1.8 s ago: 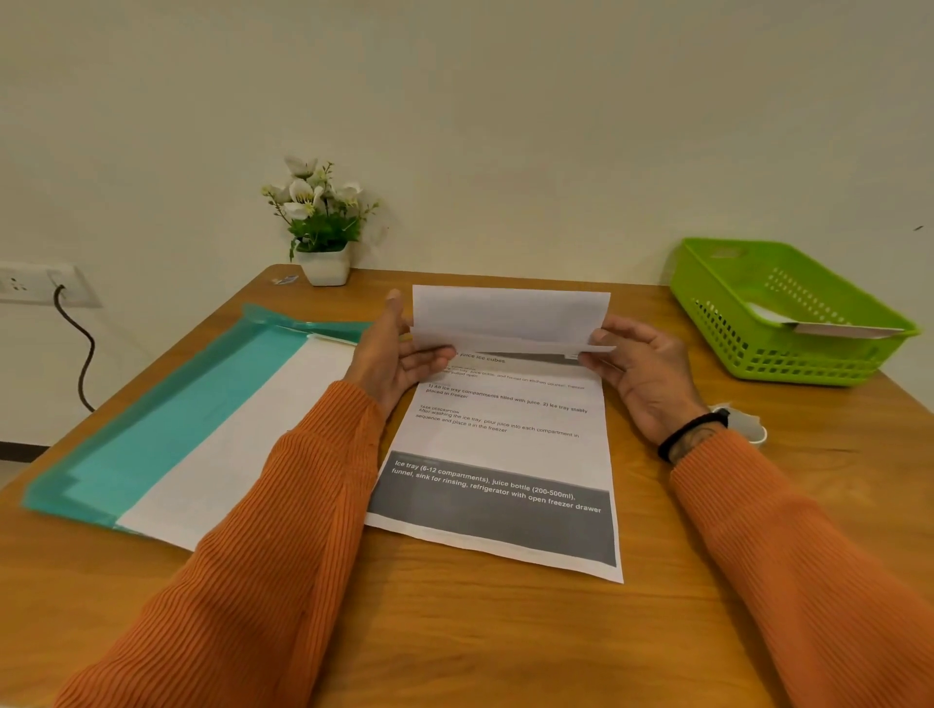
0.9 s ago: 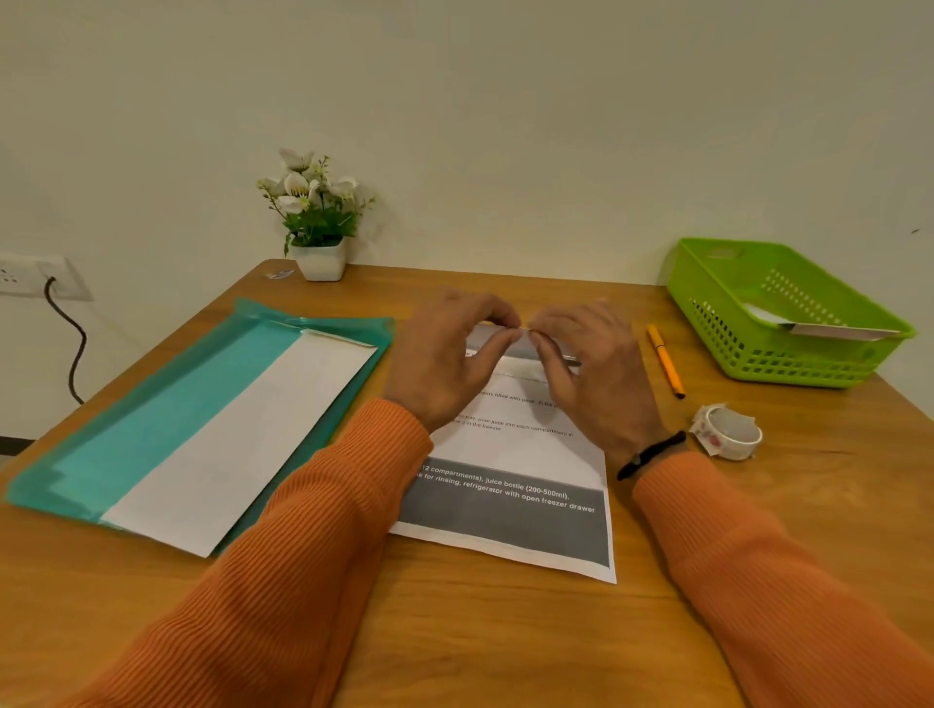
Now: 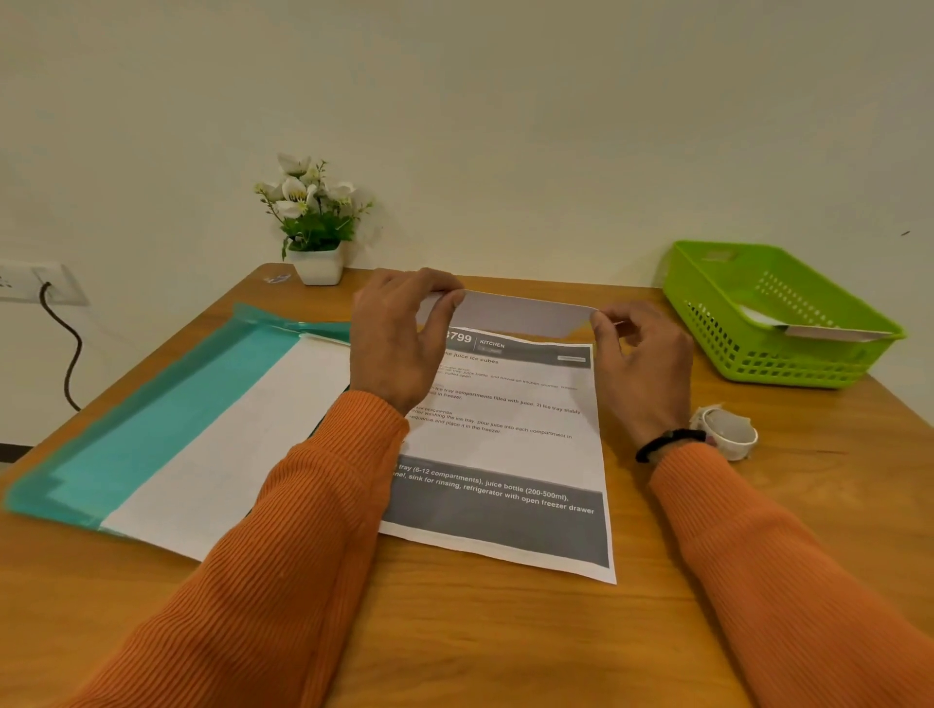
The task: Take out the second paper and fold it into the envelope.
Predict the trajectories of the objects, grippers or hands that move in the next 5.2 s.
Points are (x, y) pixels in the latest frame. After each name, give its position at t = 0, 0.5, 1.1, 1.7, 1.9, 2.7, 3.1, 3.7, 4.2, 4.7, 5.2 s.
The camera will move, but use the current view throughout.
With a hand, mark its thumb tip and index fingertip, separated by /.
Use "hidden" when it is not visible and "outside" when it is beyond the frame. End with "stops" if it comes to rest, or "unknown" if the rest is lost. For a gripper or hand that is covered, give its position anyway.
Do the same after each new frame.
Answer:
folded white paper: (517, 314) (540, 310) (549, 462) (502, 375) (494, 351) (499, 300) (558, 332) (522, 295) (475, 351) (535, 319) (530, 323)
long white envelope: (242, 442) (242, 442) (242, 442) (242, 442) (242, 442) (242, 442) (242, 442) (242, 442) (200, 460) (361, 397) (404, 435)
left hand: (453, 288)/(454, 286) (477, 309)/(474, 308) (506, 357)/(493, 373) (433, 300)/(427, 302) (417, 295)/(409, 297) (444, 317)/(444, 329) (484, 358)/(487, 356) (509, 361)/(487, 337) (373, 364)/(306, 331) (400, 307)/(369, 285) (489, 327)/(450, 365)
right hand: (602, 313)/(599, 313) (594, 307)/(580, 311) (512, 385)/(510, 392) (550, 351)/(546, 372) (572, 332)/(563, 356) (576, 312)/(557, 321) (536, 342)/(527, 325) (515, 353)/(520, 348) (517, 360)/(519, 346) (578, 328)/(585, 315) (537, 342)/(542, 335)

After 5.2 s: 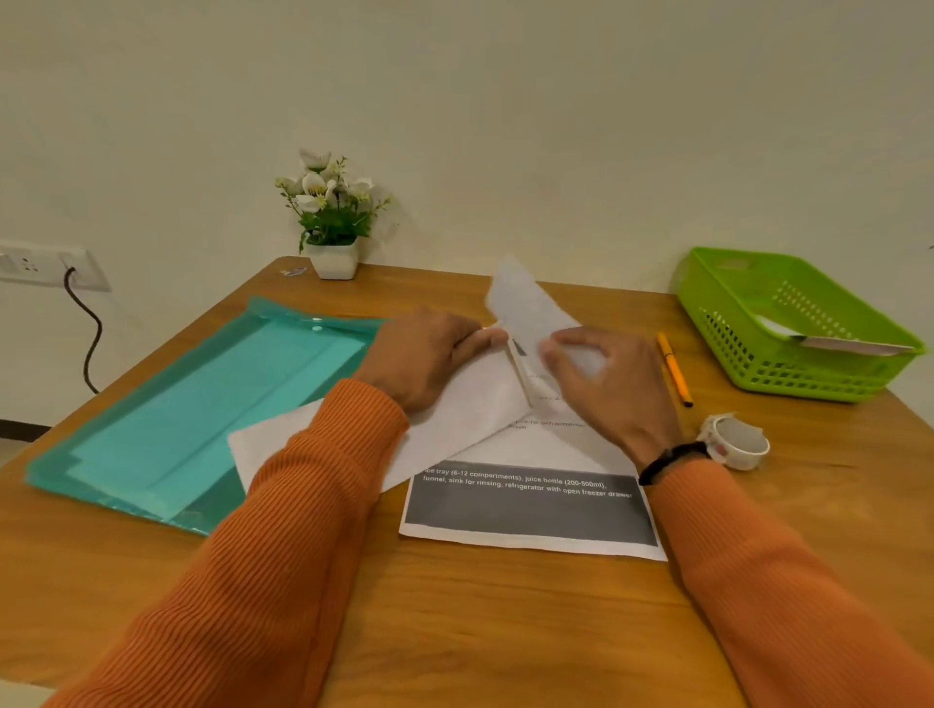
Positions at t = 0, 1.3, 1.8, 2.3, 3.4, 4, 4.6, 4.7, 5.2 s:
folded white paper: (543, 324) (556, 410) (559, 423) (558, 356) (570, 329) (571, 378) (548, 318) (538, 310) (542, 323)
long white envelope: (416, 428) (436, 345) (451, 348) (435, 336) (361, 313) (386, 325) (395, 321) (389, 319) (401, 322)
left hand: (502, 326)/(461, 362) (495, 391)/(522, 289) (502, 402)/(522, 283) (475, 378)/(485, 303) (439, 336)/(428, 254) (440, 367)/(468, 289) (441, 358)/(458, 271) (442, 353)/(450, 267) (448, 363)/(465, 275)
right hand: (549, 343)/(555, 337) (541, 344)/(536, 356) (543, 373)/(536, 361) (548, 360)/(561, 352) (616, 336)/(615, 323) (610, 368)/(599, 354) (615, 322)/(630, 310) (612, 331)/(628, 319) (567, 345)/(576, 338)

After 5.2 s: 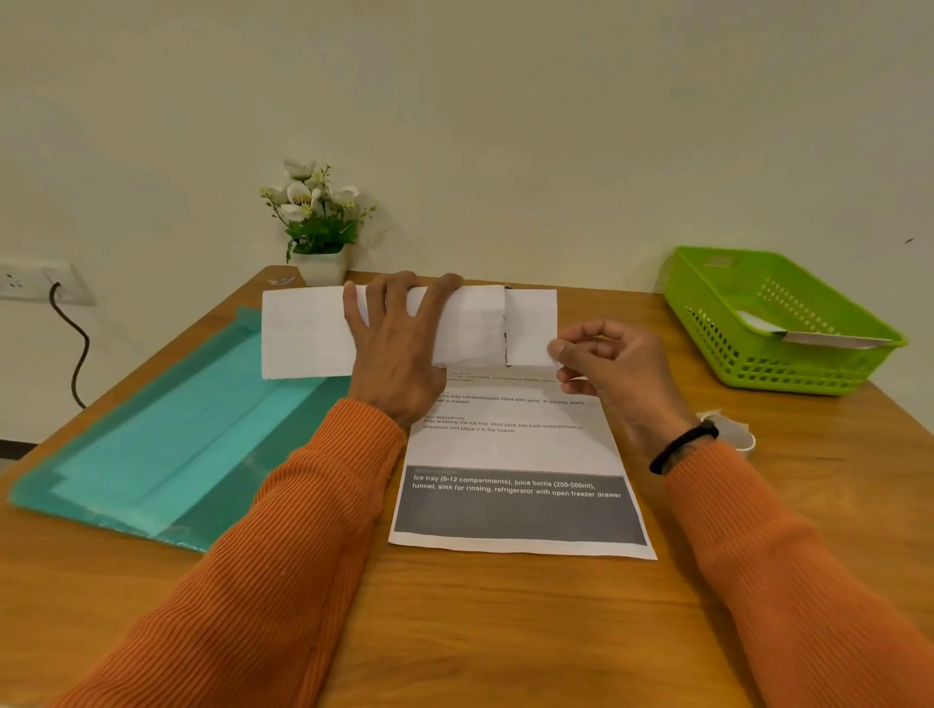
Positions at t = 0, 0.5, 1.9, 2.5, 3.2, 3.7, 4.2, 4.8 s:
long white envelope: (384, 330) (403, 334) (493, 399) (550, 490) (560, 515) (558, 504) (539, 476) (490, 429)
left hand: (436, 369)/(451, 280) (448, 372)/(462, 284) (497, 337)/(476, 313) (516, 345)/(514, 346) (511, 378)/(510, 374) (490, 374)/(508, 360) (496, 301)/(504, 357) (414, 327)/(413, 336)
right hand: (554, 347)/(562, 339) (532, 337)/(521, 340) (571, 340)/(584, 319) (537, 363)/(532, 352) (520, 377)/(527, 369) (548, 360)/(558, 329) (561, 309)/(523, 345) (518, 393)/(520, 365)

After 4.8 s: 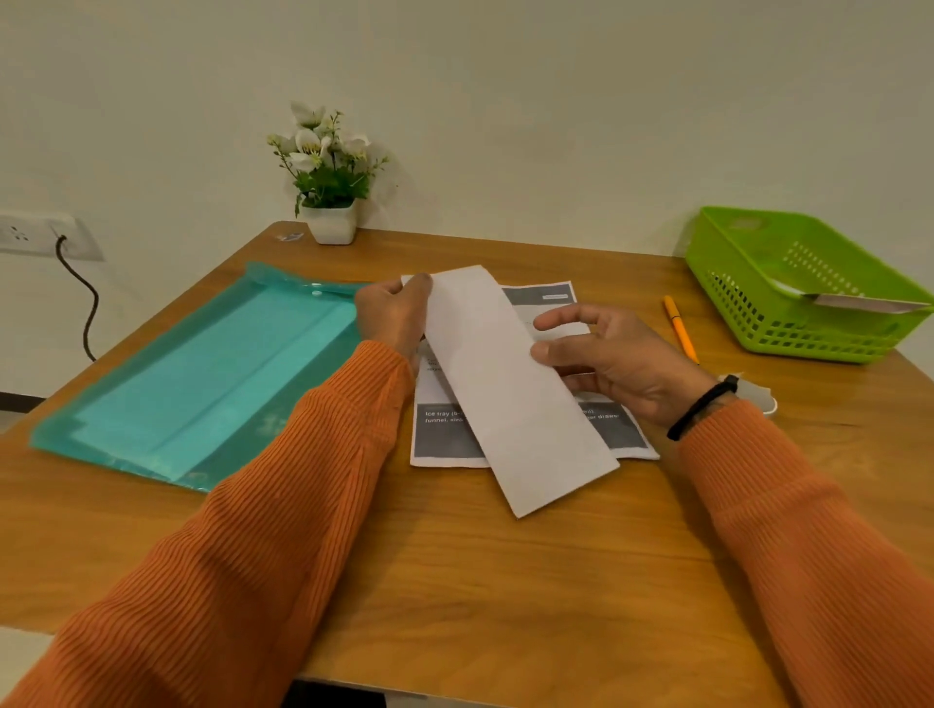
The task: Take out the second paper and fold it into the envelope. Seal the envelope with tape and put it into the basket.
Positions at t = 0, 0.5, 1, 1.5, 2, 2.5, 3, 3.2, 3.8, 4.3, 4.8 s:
long white envelope: (506, 387) (505, 390) (526, 396) (514, 399) (516, 397) (508, 403) stops
white tape roll: (754, 397) (754, 397) (754, 397) (754, 397) (754, 397) (762, 405) (770, 413) (759, 413) (632, 333) (593, 329) (606, 344)
left hand: (429, 283)/(428, 292) (447, 284)/(427, 291) (451, 271)/(431, 311) (462, 315)/(439, 314) (434, 321)/(414, 310) (527, 328)/(523, 295) (558, 350)/(553, 328) (559, 356)/(556, 331) (592, 313)/(580, 302) (593, 332)/(574, 269) (596, 364)/(624, 298)
right hand: (536, 352)/(538, 324) (531, 372)/(523, 354) (561, 354)/(545, 344) (547, 340)/(540, 348) (543, 329)/(557, 321) (661, 279)/(655, 284) (717, 426)/(757, 350) (713, 425)/(748, 343) (603, 356)/(639, 288) (605, 353)/(636, 308) (604, 348)/(617, 345)

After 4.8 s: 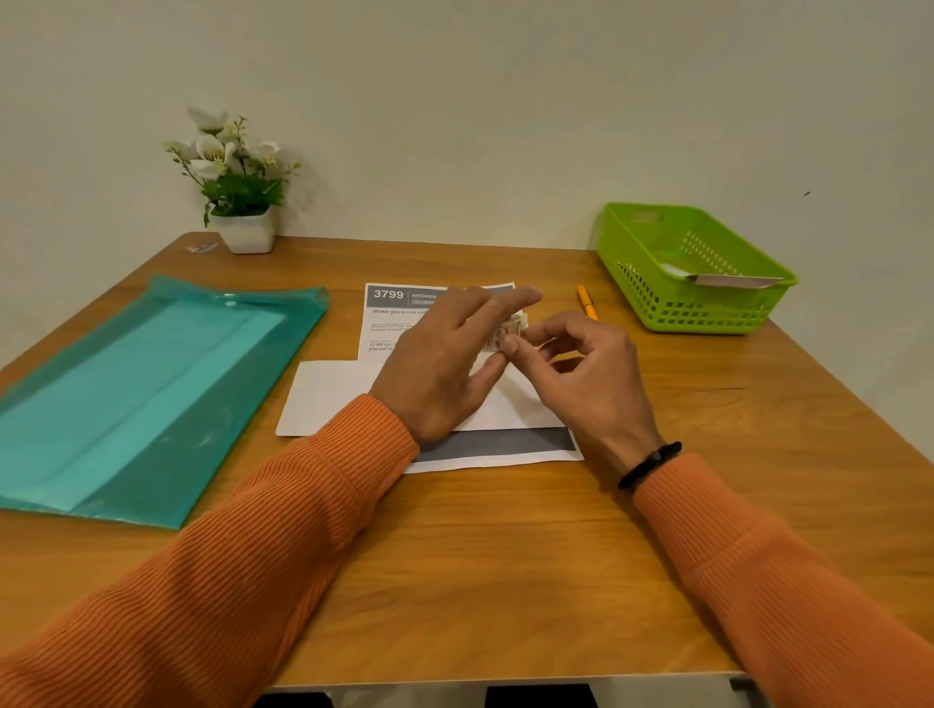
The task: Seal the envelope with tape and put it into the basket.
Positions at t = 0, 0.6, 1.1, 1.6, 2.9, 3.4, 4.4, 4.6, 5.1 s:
white tape roll: (506, 330) (500, 334) (492, 334) (499, 333) (600, 339) stops
small piece of tape: hidden hidden (528, 333) (575, 320) (627, 315) (556, 340) (526, 370) stops
left hand: (507, 352)/(525, 287) (507, 353)/(517, 296) (500, 347)/(506, 311) (506, 351)/(512, 311) (540, 320)/(546, 305) (519, 406)/(480, 343) (515, 408)/(508, 349) (515, 405)/(518, 362) (511, 393)/(516, 367)
right hand: (510, 335)/(525, 332) (526, 338)/(524, 341) (537, 332)/(534, 335) (582, 320)/(580, 317) (637, 319)/(644, 310) (570, 335)/(564, 329) (531, 373)/(528, 364) (527, 377)/(524, 369) (541, 378)/(527, 373)

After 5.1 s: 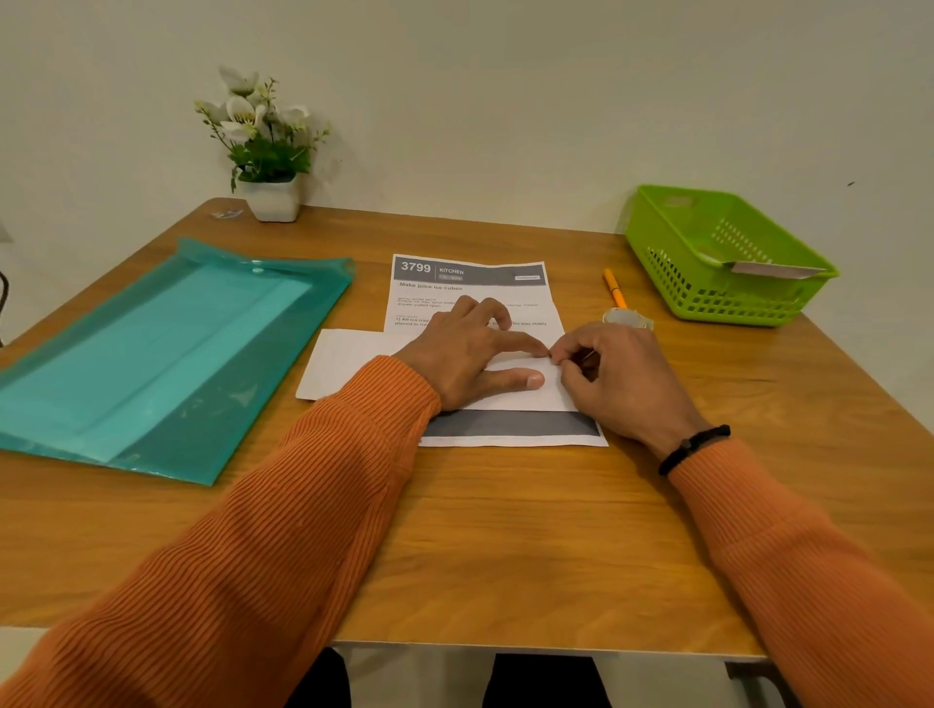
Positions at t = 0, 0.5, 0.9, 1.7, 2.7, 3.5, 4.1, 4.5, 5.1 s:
long white envelope: (442, 369) (442, 369) (444, 372) (442, 338) (496, 239) (775, 235) (861, 253) (820, 257) (782, 261)
small piece of tape: (553, 356) (557, 356) (560, 357) (554, 296) (423, 125) (691, 119) hidden hidden hidden
left hand: (537, 373)/(542, 347) (539, 376)/(543, 348) (532, 359)/(515, 324) (444, 294)/(431, 302) (465, 260)/(456, 245) (712, 345)/(661, 287) (807, 238)/(802, 235) (771, 238)/(762, 234) (733, 258)/(721, 237)
right hand: (568, 360)/(554, 354) (583, 352)/(554, 344) (585, 355)/(557, 350) (603, 325)/(591, 306) (552, 338)/(553, 325) (778, 345)/(775, 333) (866, 258)/(862, 245) (835, 260)/(824, 256) (801, 264)/(791, 263)

